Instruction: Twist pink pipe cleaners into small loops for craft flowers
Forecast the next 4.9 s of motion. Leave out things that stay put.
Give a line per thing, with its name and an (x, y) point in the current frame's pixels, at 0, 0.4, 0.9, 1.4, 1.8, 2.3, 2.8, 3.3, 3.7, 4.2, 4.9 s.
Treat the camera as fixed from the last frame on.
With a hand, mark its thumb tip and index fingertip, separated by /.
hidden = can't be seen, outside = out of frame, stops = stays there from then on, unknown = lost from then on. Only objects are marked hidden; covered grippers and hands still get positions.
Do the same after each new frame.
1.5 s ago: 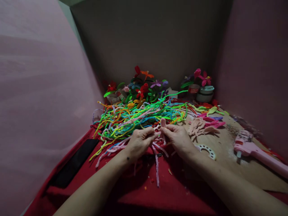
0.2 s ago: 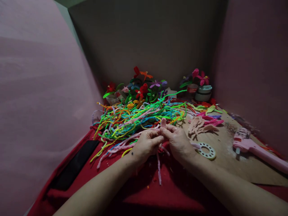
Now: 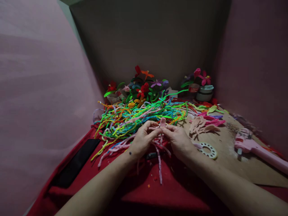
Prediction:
pink pipe cleaner loop: (162, 125) (158, 128) (158, 130) (158, 130) (161, 127) (162, 128) (161, 130) (165, 130) (160, 132) (164, 131) (165, 129)
left hand: (162, 131)/(161, 130) (160, 130)/(159, 132) (160, 135)/(161, 134) (159, 131)/(158, 133) (162, 134)/(160, 134) (161, 133)/(160, 133) (158, 135)/(162, 135) (159, 135)/(158, 139) (157, 134)/(158, 132) (155, 129)/(159, 137) (159, 135)/(160, 141)
right hand: (160, 128)/(160, 134) (156, 134)/(159, 140) (155, 141)/(157, 147) (155, 136)/(156, 140) (160, 130)/(161, 131) (160, 132)/(160, 135) (161, 132)/(165, 136) (160, 133)/(159, 136) (161, 133)/(166, 135) (160, 137)/(160, 139) (160, 132)/(161, 136)

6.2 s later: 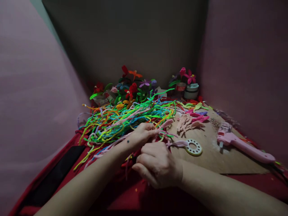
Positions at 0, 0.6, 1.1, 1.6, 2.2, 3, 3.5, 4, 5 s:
pink pipe cleaner loop: (166, 125) (172, 127) stops
bunch of pink pipe cleaners: (139, 148) (139, 148) (135, 144) (136, 143) (136, 144) (130, 144) (130, 147) (132, 145) (138, 144)
left hand: (162, 131)/(156, 138) (155, 123)/(152, 128) (132, 143)/(131, 145) (132, 143)/(132, 146) (129, 137)/(132, 136) (129, 140)/(127, 139) (123, 135)/(124, 137) (121, 136)/(123, 137) (136, 142)/(134, 142)
right hand: (137, 165)/(143, 169) (136, 163)/(144, 167) (148, 138)/(145, 139) (144, 145)/(139, 148) (145, 150)/(139, 143) (137, 150)/(130, 141) (138, 151)/(131, 145) (144, 142)/(138, 142) (156, 127)/(152, 124)

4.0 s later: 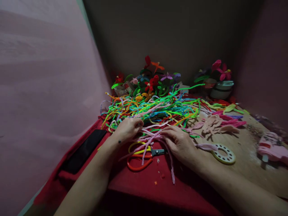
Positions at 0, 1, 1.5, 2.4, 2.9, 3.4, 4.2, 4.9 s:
pink pipe cleaner loop: hidden hidden hidden hidden hidden hidden (146, 104) (178, 121)
bunch of pink pipe cleaners: (153, 137) (158, 137) (156, 135) (164, 137) (159, 135) (152, 134) (157, 133) (163, 140)
left hand: (141, 127)/(142, 128) (157, 135)/(154, 135) (151, 125)/(150, 130) (169, 126)/(169, 131) (169, 125)/(166, 129) (144, 136)/(142, 138) (143, 106)/(141, 108) (158, 134)/(163, 130)
right hand: (166, 136)/(159, 135) (182, 123)/(176, 119) (164, 139)/(159, 140) (164, 141)/(160, 141) (164, 141)/(161, 144) (165, 138)/(158, 131) (167, 135)/(160, 132) (182, 117)/(180, 120)

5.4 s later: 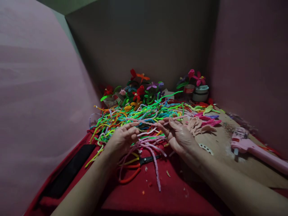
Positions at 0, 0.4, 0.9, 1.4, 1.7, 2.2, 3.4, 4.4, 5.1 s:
pink pipe cleaner loop: (151, 124) (157, 127) (156, 126) (152, 128) (149, 129) (149, 130) (148, 130) (149, 131) (152, 132)
left hand: (138, 128)/(139, 124) (152, 124)/(154, 130) (154, 126)/(158, 128) (154, 128)/(158, 129) (151, 126)/(153, 127) (152, 128)/(152, 129) (151, 129)/(151, 129) (151, 129)/(149, 133) (154, 133)/(151, 134)
right hand: (168, 118)/(168, 121) (163, 121)/(161, 121) (158, 127)/(153, 128) (156, 131)/(154, 140) (156, 133)/(152, 135) (154, 137)/(150, 139) (154, 136)/(151, 136) (152, 136)/(154, 140) (153, 139)/(152, 139)

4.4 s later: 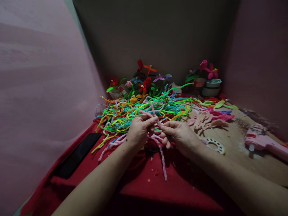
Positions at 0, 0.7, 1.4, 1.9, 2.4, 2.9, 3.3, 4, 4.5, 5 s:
pink pipe cleaner loop: (157, 120) (159, 122) (162, 121) (159, 128) (158, 124) (159, 124) (161, 123) (162, 125) (161, 125) (159, 124)
left hand: (158, 118)/(156, 123) (162, 122)/(158, 124) (162, 124)/(163, 126) (160, 133)/(160, 134) (157, 125)/(157, 125) (162, 127)/(160, 132) (161, 125)/(160, 129) (149, 113)/(152, 116) (162, 127)/(162, 130) (158, 122)/(158, 124)
right hand: (159, 125)/(161, 130) (160, 129)/(159, 129) (162, 128)/(163, 130) (160, 131)/(164, 140) (163, 127)/(161, 131) (161, 130)/(161, 135) (162, 128)/(161, 134) (162, 127)/(164, 131) (160, 128)/(162, 133) (160, 127)/(161, 131)

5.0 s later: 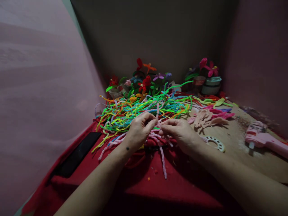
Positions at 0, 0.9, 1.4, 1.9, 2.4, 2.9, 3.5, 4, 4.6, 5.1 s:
pink pipe cleaner loop: (158, 122) (159, 124) (159, 125) (159, 125) (157, 126) (160, 125) (164, 120) (167, 120) (170, 115) (171, 116)
right hand: (160, 125)/(161, 130) (158, 128)/(160, 137) (157, 126)/(158, 134) (155, 130)/(159, 137) (156, 132)/(157, 139) (158, 130)/(161, 136) (161, 124)/(162, 128) (165, 121)/(169, 124) (167, 116)/(167, 118) (167, 115)/(169, 119)

